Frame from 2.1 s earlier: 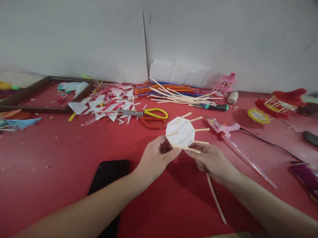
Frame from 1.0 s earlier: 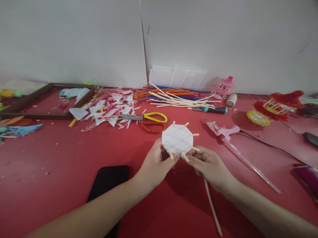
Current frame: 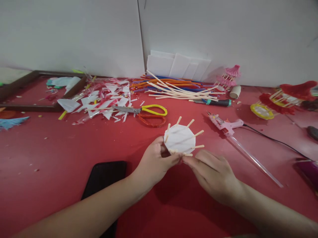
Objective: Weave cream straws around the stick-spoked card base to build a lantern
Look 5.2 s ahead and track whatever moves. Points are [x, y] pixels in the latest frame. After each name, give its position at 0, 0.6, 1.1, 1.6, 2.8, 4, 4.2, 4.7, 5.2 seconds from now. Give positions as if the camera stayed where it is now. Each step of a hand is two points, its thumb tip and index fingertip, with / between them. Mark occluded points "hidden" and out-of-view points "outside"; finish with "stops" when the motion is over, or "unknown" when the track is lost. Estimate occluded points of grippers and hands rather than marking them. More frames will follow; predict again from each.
white card base with stick spokes: [180, 139] [184, 140] [181, 138] [181, 140] [180, 141] [184, 135] [184, 135] [191, 129] [189, 132]
left hand: [187, 153]/[178, 142] [189, 155]/[183, 143] [189, 154]/[182, 139] [188, 155]/[181, 140] [185, 158]/[186, 149] [188, 155]/[183, 147] [188, 153]/[183, 145] [183, 150]/[174, 146] [186, 153]/[182, 142]
right hand: [193, 160]/[184, 161] [200, 158]/[189, 162] [200, 156]/[187, 160] [198, 158]/[186, 161] [197, 156]/[195, 157] [194, 152]/[189, 150] [194, 151]/[190, 148] [201, 142]/[199, 142] [200, 145]/[198, 146]

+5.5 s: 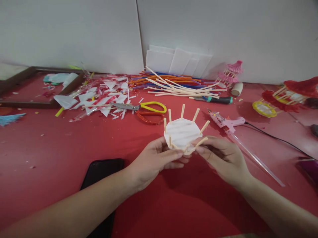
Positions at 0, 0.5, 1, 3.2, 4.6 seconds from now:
white card base with stick spokes: [183, 134] [181, 133] [181, 135] [167, 121] [170, 123]
pink hot glue gun: [226, 122] [226, 122] [226, 122] [233, 153] [223, 149]
left hand: [188, 152]/[185, 146] [186, 150]/[184, 145] [185, 152]/[185, 147] [172, 135]/[170, 129] [176, 138]/[172, 133]
right hand: [196, 149]/[192, 147] [196, 149]/[194, 145] [198, 150]/[197, 150] [220, 154]/[218, 146] [217, 151]/[215, 150]

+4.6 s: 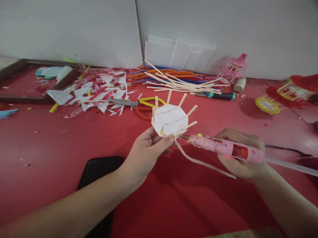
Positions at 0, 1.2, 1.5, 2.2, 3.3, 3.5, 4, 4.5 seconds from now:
white card base with stick spokes: [170, 120] [169, 120] [170, 120] [168, 120] [173, 122] [173, 123] [180, 129] [182, 132]
long cream weaving straw: [201, 163] [201, 163] [201, 163] [200, 161] [188, 157] [190, 150] [196, 147] [236, 176]
pink hot glue gun: [226, 147] hidden hidden [233, 106] [226, 120] stops
left hand: [176, 136]/[172, 130] [176, 135]/[172, 129] [176, 136]/[172, 130] [173, 135]/[171, 129] [180, 139]/[176, 134] [180, 139]/[175, 136] [183, 145]/[180, 139] [185, 147]/[182, 141]

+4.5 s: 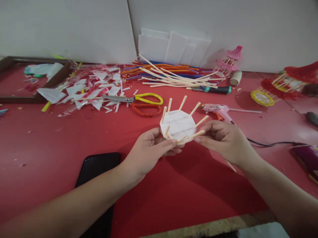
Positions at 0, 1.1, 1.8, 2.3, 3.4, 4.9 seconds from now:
white card base with stick spokes: [178, 126] [178, 123] [178, 123] [180, 124] [180, 120] [166, 110]
long cream weaving straw: [230, 165] [218, 168] [185, 137] [219, 169] [210, 174] [202, 140]
left hand: [181, 140]/[178, 135] [177, 133]/[178, 135] [179, 134]/[180, 134] [179, 134]/[180, 133] [183, 140]/[179, 134] [169, 128]/[164, 127]
right hand: [194, 139]/[199, 136] [189, 138]/[195, 143] [191, 137]/[193, 138] [190, 138]/[190, 137] [187, 137]/[190, 141] [195, 136]/[192, 143]

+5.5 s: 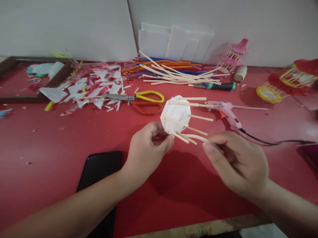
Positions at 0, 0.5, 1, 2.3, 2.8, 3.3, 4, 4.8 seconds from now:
white card base with stick spokes: [175, 115] [176, 117] [174, 113] [179, 117] [181, 116] [181, 117] [180, 117] [181, 123]
long cream weaving straw: [202, 139] [186, 142] [188, 140] [185, 138] [209, 173] [211, 165] [212, 167] [185, 136]
left hand: [173, 137]/[171, 133] [179, 134]/[174, 133] [178, 133]/[173, 132] [180, 141]/[174, 137] [181, 145]/[176, 137] [180, 139]/[184, 130] [190, 139]/[191, 134] [178, 128]/[182, 126]
right hand: [204, 146]/[208, 154] [192, 155]/[186, 156] [188, 140]/[188, 147] [186, 143]/[183, 145] [189, 145]/[187, 148] [196, 138]/[196, 142] [196, 135]/[205, 145] [196, 137]/[193, 134]

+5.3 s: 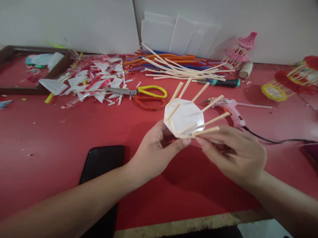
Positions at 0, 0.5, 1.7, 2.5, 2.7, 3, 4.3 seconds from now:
left hand: [193, 139]/[189, 124] [194, 141]/[198, 137] [191, 136]/[190, 134] [186, 132]/[185, 133] [188, 133]/[185, 133] [190, 134]/[183, 132] [189, 138]/[188, 131]
right hand: [200, 142]/[193, 139] [201, 143]/[195, 139] [197, 141]/[193, 142] [202, 139]/[198, 141] [204, 137]/[203, 138] [205, 137]/[202, 134] [205, 133]/[201, 134]

